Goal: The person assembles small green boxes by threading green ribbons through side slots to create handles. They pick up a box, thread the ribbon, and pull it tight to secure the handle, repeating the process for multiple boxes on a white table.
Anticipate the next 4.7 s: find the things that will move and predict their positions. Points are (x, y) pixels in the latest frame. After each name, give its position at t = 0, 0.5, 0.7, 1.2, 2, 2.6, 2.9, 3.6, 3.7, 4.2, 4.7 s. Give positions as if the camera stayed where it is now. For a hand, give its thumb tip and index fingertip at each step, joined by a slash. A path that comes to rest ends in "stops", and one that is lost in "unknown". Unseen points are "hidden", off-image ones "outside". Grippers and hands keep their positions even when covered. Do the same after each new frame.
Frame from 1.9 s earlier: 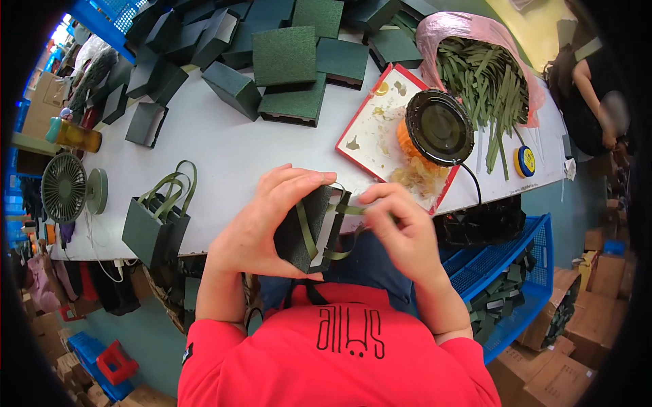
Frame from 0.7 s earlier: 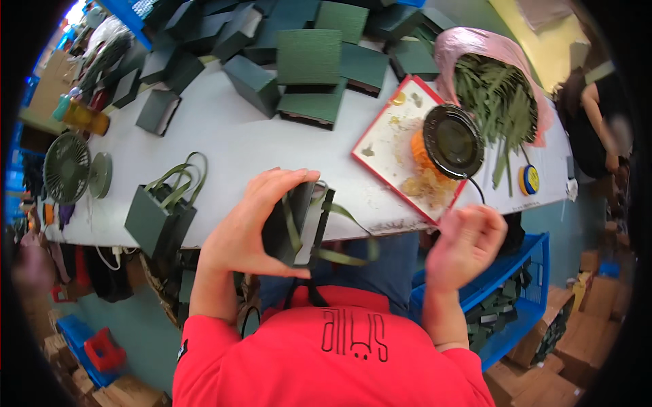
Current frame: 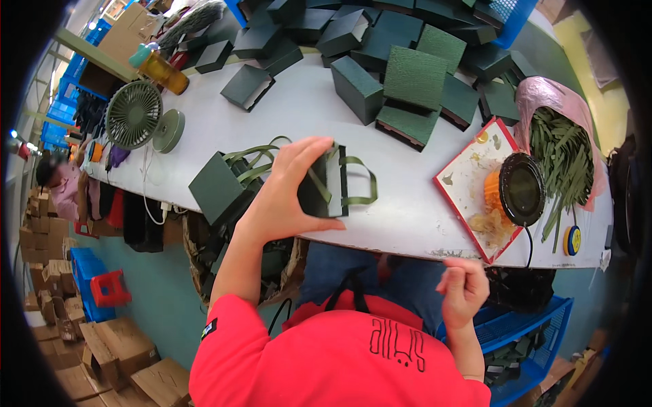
green box with ribbon handles: (324, 183) (250, 189) (204, 228) hidden hidden hidden hidden hidden hidden hidden hidden
pair of green boxes with ribbon handles: (224, 187) (184, 220) hidden hidden hidden hidden hidden hidden hidden hidden hidden
small green box: (357, 90) (357, 90) (357, 90) (357, 90) (360, 182) (395, 214) stops
green ribbon strip: hidden hidden hidden hidden hidden (519, 243) (517, 233) (521, 227) (521, 227) (526, 225) hidden
left hand: (332, 213)/(321, 137) (269, 203)/(238, 167) (220, 239)/(191, 211) (312, 126)/(296, 75) (335, 211)/(360, 136) (372, 246)/(406, 182) (372, 245)/(407, 182) (371, 243)/(407, 182) (372, 243)/(407, 182) stops
right hand: (450, 268)/(446, 262) (462, 257)/(455, 256) (477, 259)/(470, 257) (498, 261)/(502, 255) (554, 244)/(556, 251) (520, 248)/(521, 236) (519, 238)/(513, 236) (522, 229)/(516, 233) (523, 229)/(517, 234) (527, 231)/(523, 234) (489, 273)/(488, 272)

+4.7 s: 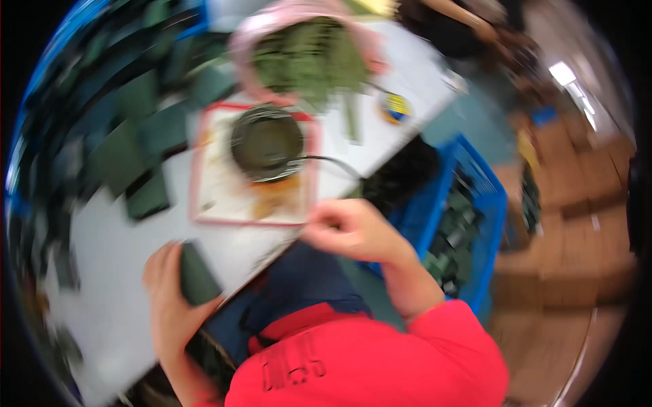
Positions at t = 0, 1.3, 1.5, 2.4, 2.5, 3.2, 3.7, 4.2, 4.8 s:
small green box: (198, 275) (152, 274) (168, 275) (209, 294) (210, 295) (215, 296) (211, 296) (200, 290) (220, 300)
green ribbon strip: hidden (268, 265) (269, 264) (245, 306) (245, 307) (250, 303) (254, 301) (258, 281) (302, 264)
left hand: (212, 300)/(177, 246) (165, 288)/(125, 252) (184, 300)/(157, 249) (230, 323)/(205, 254) (230, 324)/(205, 254) (231, 320)/(211, 260) (231, 322)/(203, 257) (227, 314)/(185, 250) (238, 329)/(213, 274)
right hand: (308, 235)/(311, 233) (273, 269)/(276, 267) (275, 270)/(278, 268) (246, 306)/(256, 304) (245, 307)/(255, 304) (244, 297)/(254, 308) (252, 258)/(253, 262) (267, 313)/(255, 308) (345, 218)/(330, 215)

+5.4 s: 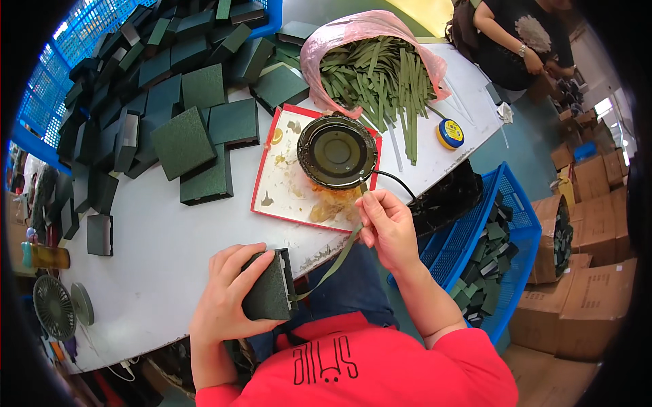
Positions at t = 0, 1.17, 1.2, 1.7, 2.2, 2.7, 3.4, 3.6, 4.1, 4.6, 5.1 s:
small green box: (270, 287) (270, 285) (270, 285) (272, 290) (270, 292) (276, 289) (273, 294) (272, 305) (188, 268) (147, 266) (183, 268)
green ribbon strip: (336, 265) (315, 302) (314, 302) (318, 308) (317, 310) (309, 298) (312, 298) (331, 304) (202, 204) (191, 229) (180, 256)
left hand: (277, 316)/(270, 257) (283, 315)/(268, 242) (283, 315)/(268, 242) (282, 318)/(272, 246) (280, 318)/(275, 252) (279, 315)/(279, 251) (281, 321)/(276, 257) (280, 335)/(270, 264) (184, 261)/(166, 237) (153, 271)/(148, 291) (196, 283)/(174, 240)
right hand: (368, 195)/(357, 204) (314, 266)/(317, 273) (311, 266)/(314, 273) (301, 266)/(309, 275) (303, 264)/(305, 277) (308, 252)/(304, 260) (309, 252)/(313, 257) (322, 249)/(322, 256) (446, 150)/(439, 167) (418, 135)/(425, 141) (415, 149)/(419, 154)

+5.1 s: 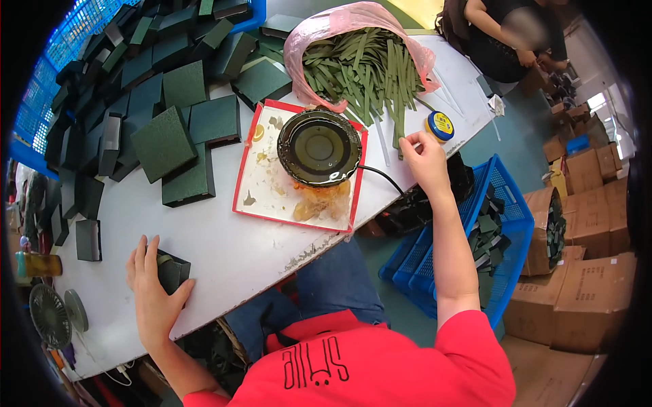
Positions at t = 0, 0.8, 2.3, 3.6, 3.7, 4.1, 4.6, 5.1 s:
small green box: (169, 272) (188, 267) (218, 265) (243, 271) (234, 267) (245, 271) (222, 274) (247, 282)
green ribbon strip: (166, 259) (188, 268) (214, 282) (244, 292) (236, 287) (244, 295) (216, 300) (237, 309)
green ribbon strip: (400, 142) (362, 200) (328, 232) (281, 277) (275, 275) (290, 277) (318, 254) (320, 259)
left hand: (183, 286)/(159, 244) (204, 294)/(175, 243) (239, 292)/(208, 239) (256, 295)/(242, 240) (253, 291)/(230, 235) (264, 297)/(241, 240) (247, 309)/(207, 249) (266, 319)/(237, 261)
right hand: (402, 142)/(407, 147) (363, 204)/(358, 200) (327, 236)/(329, 243) (284, 269)/(285, 279) (301, 263)/(292, 269) (300, 280)/(272, 275) (394, 216)/(378, 204) (358, 260)/(355, 267)

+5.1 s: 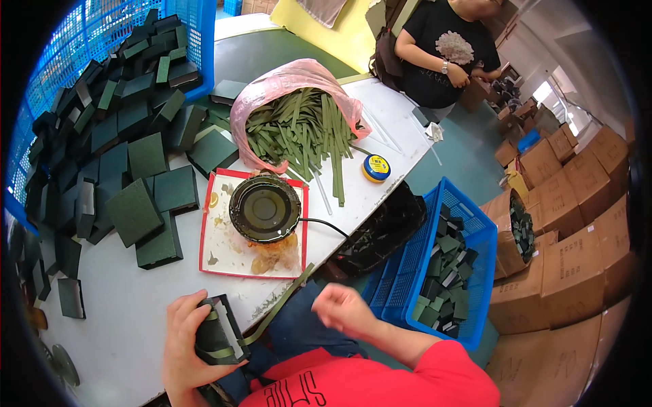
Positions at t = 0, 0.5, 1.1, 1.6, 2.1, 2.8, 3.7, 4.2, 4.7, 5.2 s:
small green box: (220, 330) (245, 338) (244, 336) (243, 335) (241, 334) (242, 333) (243, 334) (252, 339) (249, 339) (220, 326)
green ribbon strip: (215, 353) (245, 359) (240, 354) (236, 351) (232, 351) (230, 349) (217, 352) (230, 356) (225, 356) (205, 344)
green ribbon strip: (280, 303) (293, 310) (308, 306) (300, 304) (283, 302) (286, 297) (273, 347) (267, 345) (264, 343) (253, 297)
left hand: (244, 362)/(209, 311) (260, 364)/(242, 319) unknown
right hand: (317, 301)/(316, 308) (298, 315)/(275, 308) (334, 272)/(321, 269) (327, 251)/(319, 252) (297, 241)/(294, 246) (292, 237)/(295, 245) (250, 309)/(258, 313) (251, 313)/(264, 319) (252, 312)/(261, 321) (287, 270)/(276, 276)

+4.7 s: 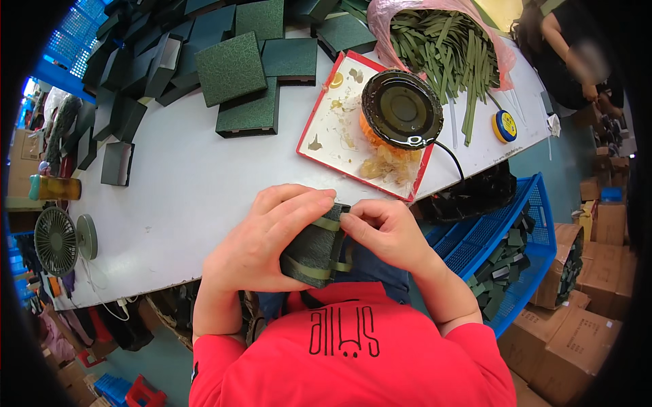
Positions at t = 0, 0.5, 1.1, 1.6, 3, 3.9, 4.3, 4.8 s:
small green box: (315, 247) (287, 223) (174, 221) (144, 244) stops
small green box: (231, 69) (231, 69) (231, 69) (231, 69) (244, 192) (254, 189) (247, 192) (247, 192)
green ribbon strip: (305, 270) (283, 247) (165, 212) hidden (127, 232) stops
green ribbon strip: (346, 263) (358, 202) (202, 157) (159, 183) stops
green ribbon strip: hidden hidden hidden hidden (488, 121) (439, 188) (406, 225) (387, 246)
left hand: (315, 270)/(332, 203) (296, 255)/(292, 188) (192, 221)/(163, 190) (189, 146)/(158, 119) (236, 194)/(231, 163) (256, 205)/(242, 157) (353, 247)/(364, 233) (389, 247)/(384, 240)
right hand: (342, 220)/(345, 233) (402, 186)/(384, 188) (474, 141)/(477, 138) (475, 134)/(476, 140) (517, 134)/(503, 111) (452, 177)/(433, 159) (436, 236)/(383, 200) (402, 241)/(364, 224)

